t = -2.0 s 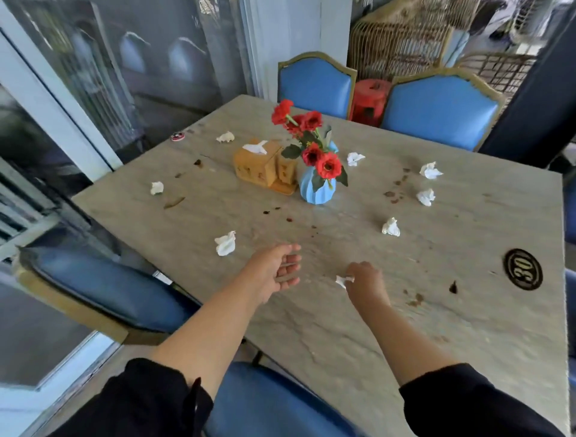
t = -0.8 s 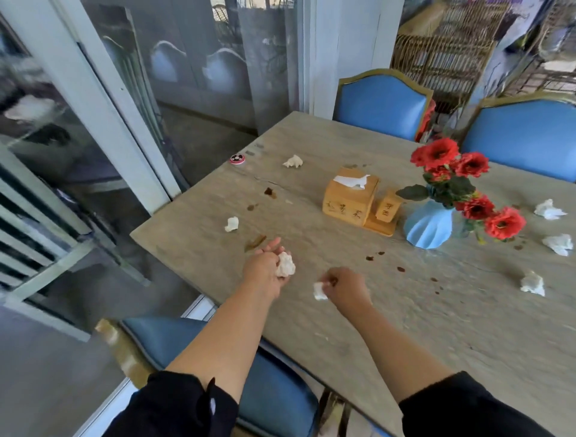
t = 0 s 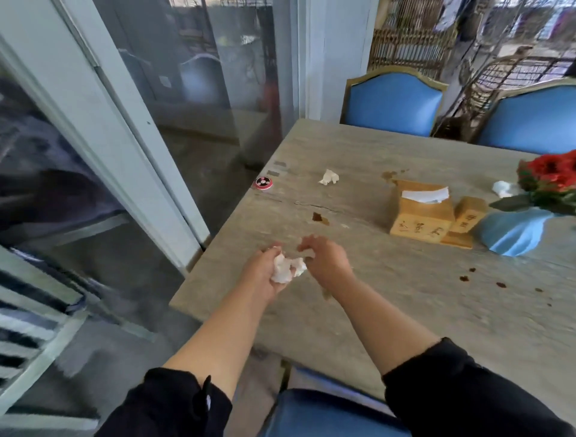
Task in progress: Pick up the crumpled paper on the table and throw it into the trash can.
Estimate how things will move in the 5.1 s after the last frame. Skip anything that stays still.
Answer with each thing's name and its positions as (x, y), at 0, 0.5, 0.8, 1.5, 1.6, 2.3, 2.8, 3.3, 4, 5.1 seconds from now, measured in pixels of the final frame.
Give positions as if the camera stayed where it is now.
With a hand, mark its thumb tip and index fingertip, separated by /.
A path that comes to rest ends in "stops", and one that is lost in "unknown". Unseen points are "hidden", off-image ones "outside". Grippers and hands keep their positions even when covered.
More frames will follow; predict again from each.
crumpled white paper: (298, 249) (295, 236) (289, 210) hidden hidden hidden hidden hidden hidden hidden
left hand: (283, 248)/(283, 250) (276, 250)/(278, 249) (284, 200)/(294, 206) (301, 171)/(307, 177) (302, 172)/(307, 178) (387, 204)/(394, 209) outside outside outside outside
right hand: (310, 256)/(298, 247) (296, 237)/(296, 233) (288, 207)/(286, 202) (325, 184)/(320, 181) (329, 181)/(323, 178) (383, 216)/(387, 209) outside outside outside outside

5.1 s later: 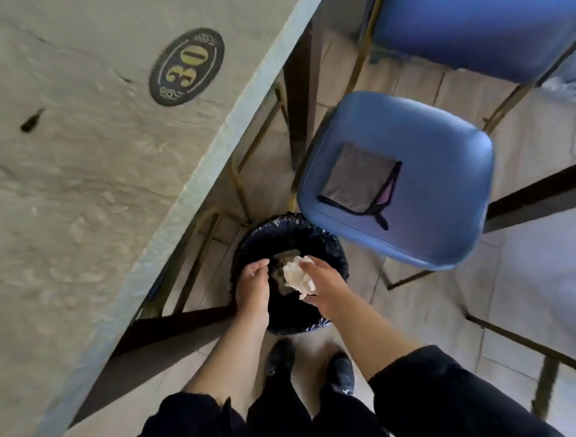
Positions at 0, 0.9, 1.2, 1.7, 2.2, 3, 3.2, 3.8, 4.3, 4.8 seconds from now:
left hand: (266, 269)/(274, 261) (170, 42)/(199, 23) outside outside outside outside outside outside outside outside
right hand: (297, 261)/(300, 259) (285, 7)/(252, 1) outside outside outside outside outside outside outside outside

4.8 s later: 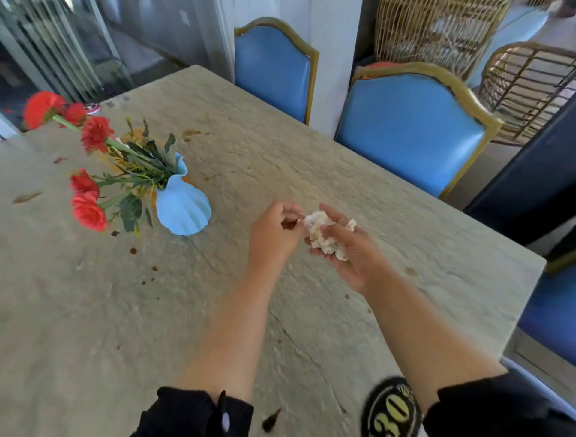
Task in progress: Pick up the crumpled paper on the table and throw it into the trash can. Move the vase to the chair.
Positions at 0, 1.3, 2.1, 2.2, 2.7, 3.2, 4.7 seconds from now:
blue vase with red flowers: (182, 205) (182, 205) (182, 205) (182, 205) (182, 205) (182, 205) (193, 207)
left hand: (306, 221)/(302, 213) outside outside outside outside (501, 415)/(520, 414) (171, 230)/(177, 213)
right hand: (318, 229)/(318, 210) outside outside outside outside (545, 405)/(539, 395) (190, 228)/(210, 188)

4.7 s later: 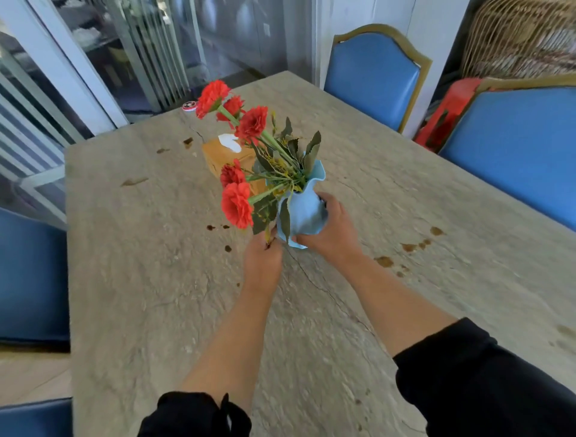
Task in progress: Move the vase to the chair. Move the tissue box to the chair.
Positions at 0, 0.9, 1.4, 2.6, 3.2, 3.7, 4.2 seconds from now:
blue vase with red flowers: (301, 212) outside outside outside stops
left hand: (282, 233)/(289, 216) outside outside outside outside outside outside
right hand: (295, 233)/(318, 194) outside outside outside unknown

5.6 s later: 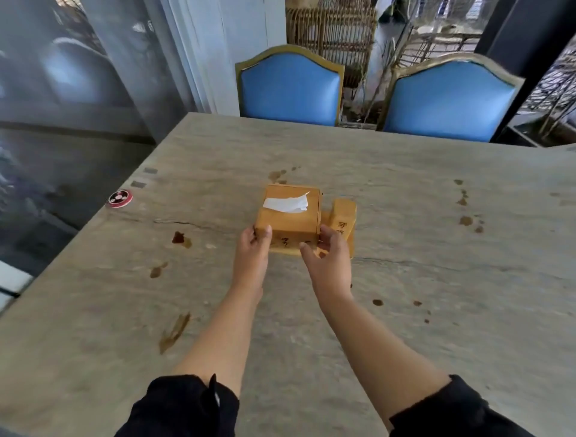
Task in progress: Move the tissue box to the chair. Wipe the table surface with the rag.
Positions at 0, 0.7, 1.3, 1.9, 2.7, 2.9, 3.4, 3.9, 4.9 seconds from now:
wooden tissue box: (297, 219) (311, 218) outside outside outside outside outside outside outside
left hand: (269, 223)/(261, 223) (283, 212)/(279, 206) outside/(575, 283) outside outside outside outside outside outside
right hand: (303, 242)/(323, 225) (312, 234)/(334, 216) outside outside outside outside outside outside outside

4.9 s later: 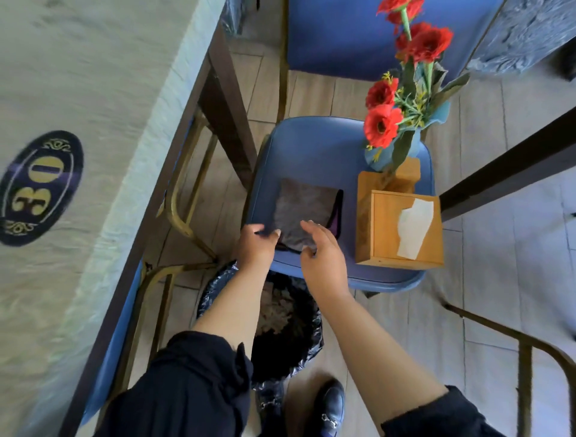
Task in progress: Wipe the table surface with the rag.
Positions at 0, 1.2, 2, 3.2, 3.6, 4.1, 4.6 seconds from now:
gray rag with purple underside: (308, 214) (44, 347) (30, 332) (35, 228) (50, 209) (25, 221) (93, 172)
left hand: (282, 228)/(268, 229) outside outside outside outside outside outside
right hand: (309, 247)/(304, 217) outside outside outside outside outside outside

